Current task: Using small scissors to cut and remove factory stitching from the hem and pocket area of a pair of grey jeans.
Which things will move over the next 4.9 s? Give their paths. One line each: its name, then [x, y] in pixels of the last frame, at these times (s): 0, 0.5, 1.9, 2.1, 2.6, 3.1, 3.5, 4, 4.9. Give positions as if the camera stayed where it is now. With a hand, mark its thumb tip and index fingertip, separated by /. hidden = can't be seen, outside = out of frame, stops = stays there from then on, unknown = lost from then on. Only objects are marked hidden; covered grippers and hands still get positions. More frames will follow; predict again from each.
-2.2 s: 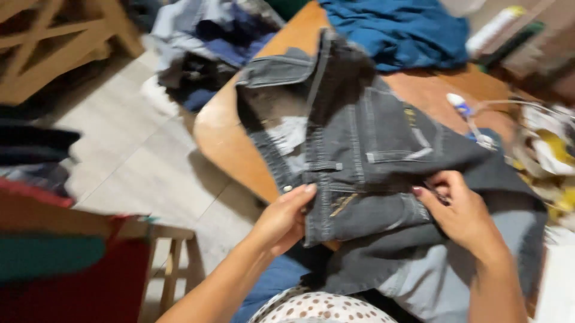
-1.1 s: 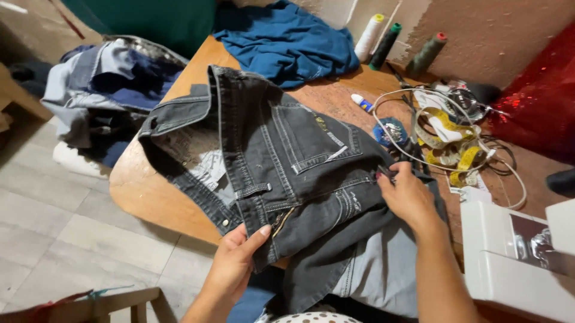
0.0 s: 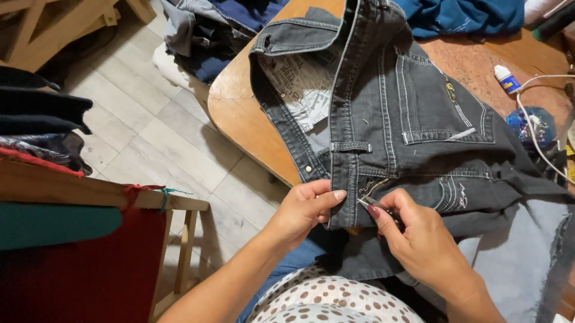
small thread scissors: [379, 210] [377, 213] [377, 208] [378, 209] [374, 208] [380, 201] stops
left hand: [345, 194]/[336, 202] [344, 194]/[342, 200] [354, 213]/[356, 199] [358, 219]/[355, 205] [357, 215]/[355, 204] [358, 215]/[356, 204] [356, 209]/[357, 202] [355, 207]/[355, 203] [351, 205]/[354, 209]
right hand: [376, 213]/[383, 217] [374, 217]/[382, 220] [375, 216]/[384, 214] [375, 218]/[384, 216] [372, 215]/[382, 213] [380, 209]/[390, 209] [373, 209]/[381, 205] [369, 205]/[378, 210] [375, 208]/[381, 212]

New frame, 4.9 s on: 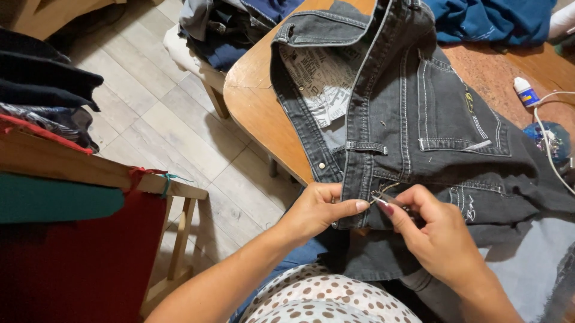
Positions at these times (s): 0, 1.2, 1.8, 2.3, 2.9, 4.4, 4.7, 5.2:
left hand: [365, 205]/[367, 209] [365, 205]/[367, 204] [366, 206]/[371, 203] [366, 206]/[368, 203] [372, 198]/[373, 194] [362, 180]/[366, 185] [363, 180]/[364, 188] [371, 201]/[370, 197]
right hand: [387, 210]/[393, 214] [382, 204]/[391, 202] [380, 210]/[384, 213] [380, 205]/[387, 214] [380, 203]/[385, 204] [385, 199]/[391, 201] stops

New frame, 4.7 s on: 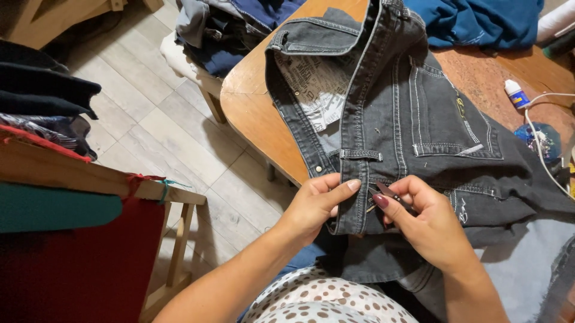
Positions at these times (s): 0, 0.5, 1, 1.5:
left hand: [359, 182]/[360, 191] [367, 203]/[367, 199] [366, 203]/[368, 199] [357, 184]/[360, 176]

